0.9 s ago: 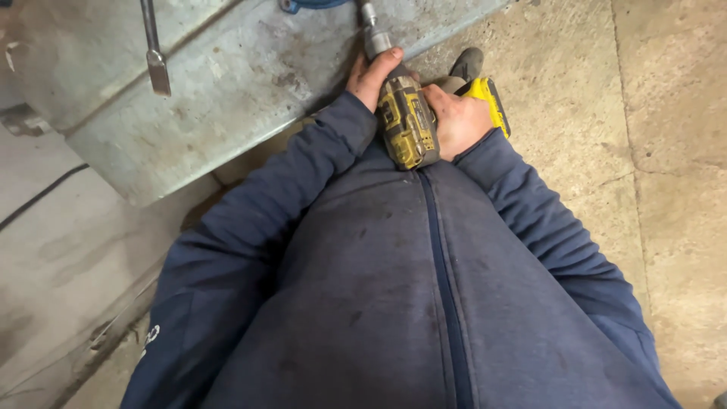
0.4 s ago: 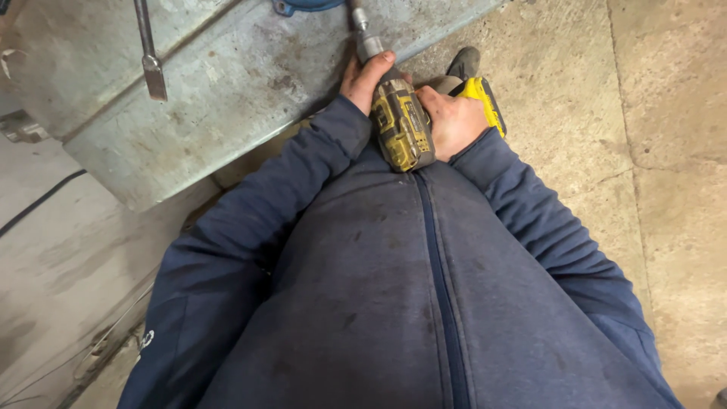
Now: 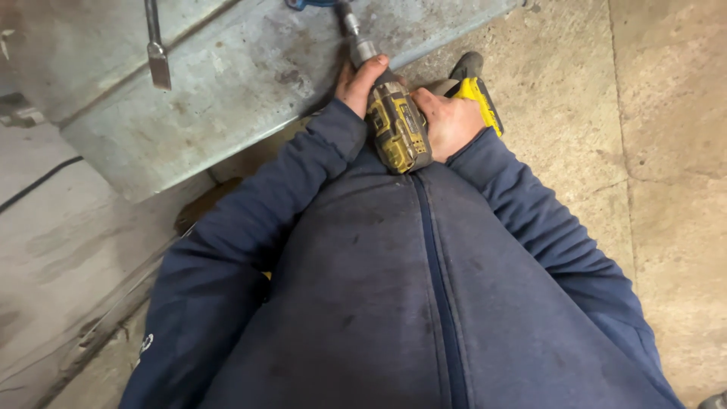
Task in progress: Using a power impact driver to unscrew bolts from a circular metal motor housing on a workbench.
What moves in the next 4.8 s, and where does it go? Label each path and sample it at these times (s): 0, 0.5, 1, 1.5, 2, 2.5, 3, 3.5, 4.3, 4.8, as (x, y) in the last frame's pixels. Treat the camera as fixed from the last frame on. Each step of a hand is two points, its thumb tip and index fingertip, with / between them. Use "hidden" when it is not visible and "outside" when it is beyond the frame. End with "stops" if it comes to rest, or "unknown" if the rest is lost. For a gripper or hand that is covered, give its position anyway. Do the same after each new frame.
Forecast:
left hand: (379, 58)/(382, 56) (383, 56)/(384, 51) (382, 56)/(384, 51) (388, 52)/(391, 48) (381, 56)/(383, 50) (378, 56)/(381, 51) (388, 52)/(386, 42) (393, 53)/(389, 40) (391, 56)/(386, 45) (398, 54)/(398, 48)
right hand: (413, 130)/(413, 101) (412, 131)/(415, 101) (414, 129)/(416, 101) (414, 127)/(420, 99) (414, 131)/(417, 99) (415, 131)/(416, 98) (418, 127)/(419, 97) (418, 127)/(423, 93) (420, 125)/(420, 94) (417, 120)/(422, 88)

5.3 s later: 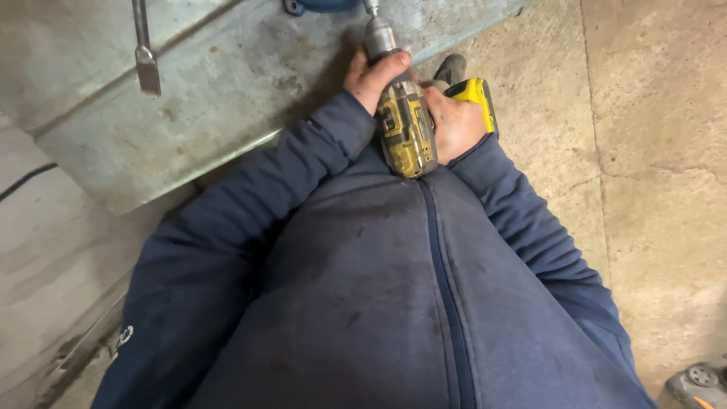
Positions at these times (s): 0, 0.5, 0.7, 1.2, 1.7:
left hand: (401, 57)/(401, 54) (392, 61)/(390, 60) (388, 59)/(389, 60) (386, 60)/(387, 58) (384, 59)/(384, 54)

